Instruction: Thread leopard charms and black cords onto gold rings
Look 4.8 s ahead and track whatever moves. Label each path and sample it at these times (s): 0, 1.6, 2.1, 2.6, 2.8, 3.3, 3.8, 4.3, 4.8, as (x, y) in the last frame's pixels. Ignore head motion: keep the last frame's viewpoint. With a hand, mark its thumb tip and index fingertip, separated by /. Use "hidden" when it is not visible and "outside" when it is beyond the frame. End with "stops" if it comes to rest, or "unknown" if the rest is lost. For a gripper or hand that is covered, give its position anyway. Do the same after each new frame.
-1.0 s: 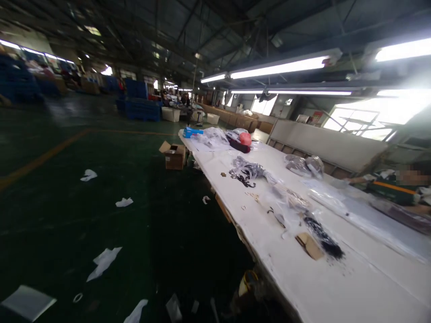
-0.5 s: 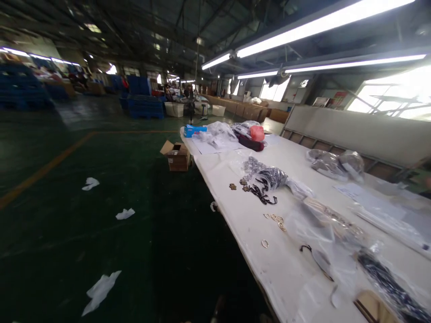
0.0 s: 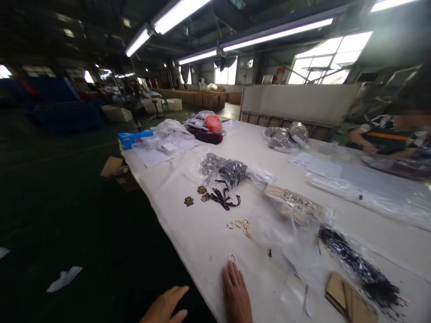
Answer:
gold ring: hidden hidden hidden (210, 193) (207, 191) (207, 183) (211, 188) (202, 188) (199, 187)
gold ring: (232, 259) hidden hidden (228, 233) (222, 218) (225, 225) stops
left hand: (186, 307)/(193, 286) (240, 233)/(241, 232) (244, 228)/(240, 230) (210, 188)/(211, 194) (207, 187)/(207, 193) (204, 183)/(208, 184) (209, 188)/(211, 192) (201, 183)/(201, 189) (199, 184)/(200, 188)

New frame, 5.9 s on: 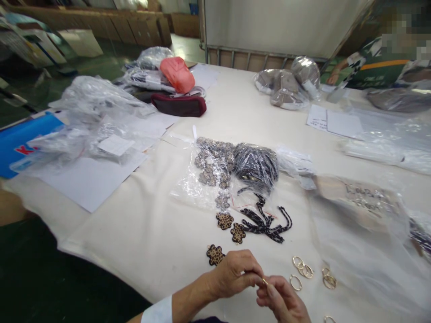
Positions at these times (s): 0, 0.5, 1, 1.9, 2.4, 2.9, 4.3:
gold ring: (265, 282) (270, 267) (278, 251) (259, 264) (253, 266) (249, 267) (240, 254)
leopard flower charm: (215, 255) (215, 255) (215, 255) (215, 255) (215, 255) (217, 255) (223, 265)
black patterned cord: (259, 231) (259, 231) (263, 233) (256, 258) (250, 288) (247, 288) (240, 251)
left hand: (265, 281)/(267, 282) (256, 248)/(259, 243) (255, 234)/(256, 231) (259, 268)/(262, 256) (249, 286)/(253, 287) (213, 258)/(210, 243) (225, 256)/(227, 249)
right hand: (269, 283)/(264, 284) (272, 265)/(269, 276) (278, 257)/(277, 261) (259, 273)/(255, 276) unknown

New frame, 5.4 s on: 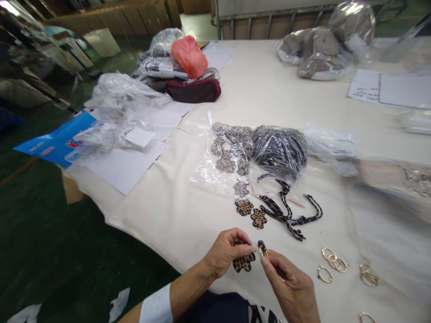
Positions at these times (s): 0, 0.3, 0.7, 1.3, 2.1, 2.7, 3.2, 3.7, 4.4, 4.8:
gold ring: (263, 251) (261, 252) (258, 255) (258, 250) (289, 281) (280, 285) hidden hidden hidden hidden
gold ring: (329, 255) (329, 255) (329, 255) (329, 255) (329, 255) (329, 255) (329, 255) (329, 255) (308, 260) (297, 265)
leopard flower charm: (243, 258) (245, 260) (243, 256) (244, 253) (261, 273) (251, 277) outside outside hidden hidden
black patterned cord: (261, 245) (260, 246) (258, 248) (259, 245) (274, 269) (269, 271) outside outside hidden hidden
left hand: (255, 251)/(250, 245) (256, 251)/(251, 246) (254, 250)/(250, 247) (255, 250)/(251, 247) (274, 265)/(275, 261) (268, 269)/(271, 263) (280, 258)/(281, 255) (273, 246)/(272, 246) (314, 261)/(311, 261) (294, 263)/(292, 271)
right hand: (263, 261)/(261, 265) (262, 262)/(259, 264) (259, 263)/(256, 266) (259, 259)/(257, 260) (296, 276)/(289, 288) (288, 285)/(282, 295) unknown

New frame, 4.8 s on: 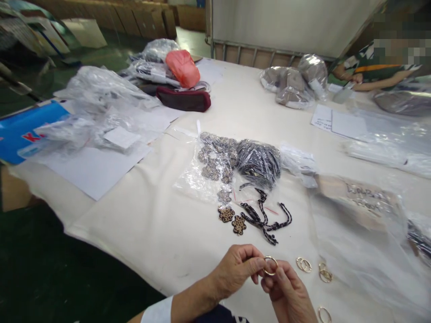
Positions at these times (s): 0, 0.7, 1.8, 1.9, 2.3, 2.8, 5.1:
gold ring: (270, 266) (260, 262) (256, 274) (255, 274) (262, 255) (262, 248) (252, 252)
leopard flower charm: (226, 214) (226, 214) (226, 214) (226, 214) (226, 214) hidden (229, 233)
black patterned cord: (252, 214) (252, 214) (252, 214) (252, 214) (252, 214) (253, 216) (239, 248)
left hand: (267, 260)/(266, 270) (253, 265)/(256, 263) (254, 265)/(248, 270) (254, 265)/(248, 270) (245, 228)/(245, 233) (245, 204)/(246, 203) (227, 225)/(229, 221)
right hand: (278, 266)/(270, 269) (261, 266)/(258, 265) (250, 279)/(254, 265) (251, 279)/(253, 267) (258, 260)/(262, 248) (261, 251)/(263, 242) (249, 258)/(250, 242)

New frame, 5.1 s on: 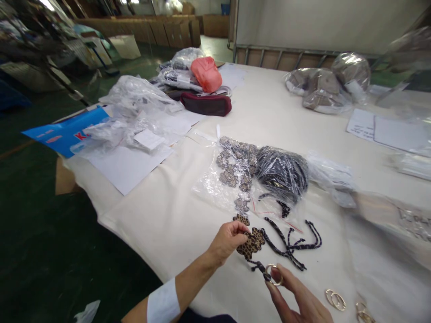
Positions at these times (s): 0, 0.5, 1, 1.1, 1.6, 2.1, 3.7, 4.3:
gold ring: (274, 275) (263, 283) (257, 284) (257, 283) (262, 287) (262, 286) hidden outside
leopard flower charm: (247, 247) (237, 277) (229, 275) (231, 278) (236, 284) (239, 285) hidden hidden
black patterned cord: (259, 267) (254, 279) (255, 276) (256, 276) (261, 280) (261, 281) hidden outside
left hand: (247, 239)/(248, 234) (252, 266)/(251, 260) (244, 268)/(242, 263) (247, 270)/(244, 265) (254, 275)/(254, 275) (259, 277)/(255, 275) (305, 302)/(306, 294) (316, 312)/(325, 312)
right hand: (273, 283)/(276, 265) (264, 293)/(265, 275) (256, 293)/(257, 275) (257, 293)/(256, 275) (261, 298)/(257, 278) (261, 294)/(258, 276) unknown

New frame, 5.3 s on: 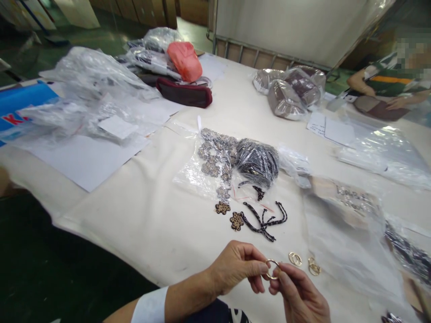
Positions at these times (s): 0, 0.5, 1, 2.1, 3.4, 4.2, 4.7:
gold ring: (271, 269) (271, 270) (272, 279) (254, 253) (261, 238) (269, 247) hidden
black patterned cord: (258, 227) (258, 227) (258, 227) (258, 227) (257, 240) (254, 252) hidden
left hand: (271, 269)/(268, 269) (271, 267)/(267, 272) (271, 276)/(270, 286) (243, 233)/(245, 232) (261, 235)/(265, 237) (264, 255)/(265, 248) (216, 209)/(215, 210)
right hand: (280, 275)/(280, 267) (269, 280)/(272, 263) (273, 274)/(267, 269) (258, 249)/(256, 260) (262, 240)/(260, 242) (273, 243)/(269, 257) unknown

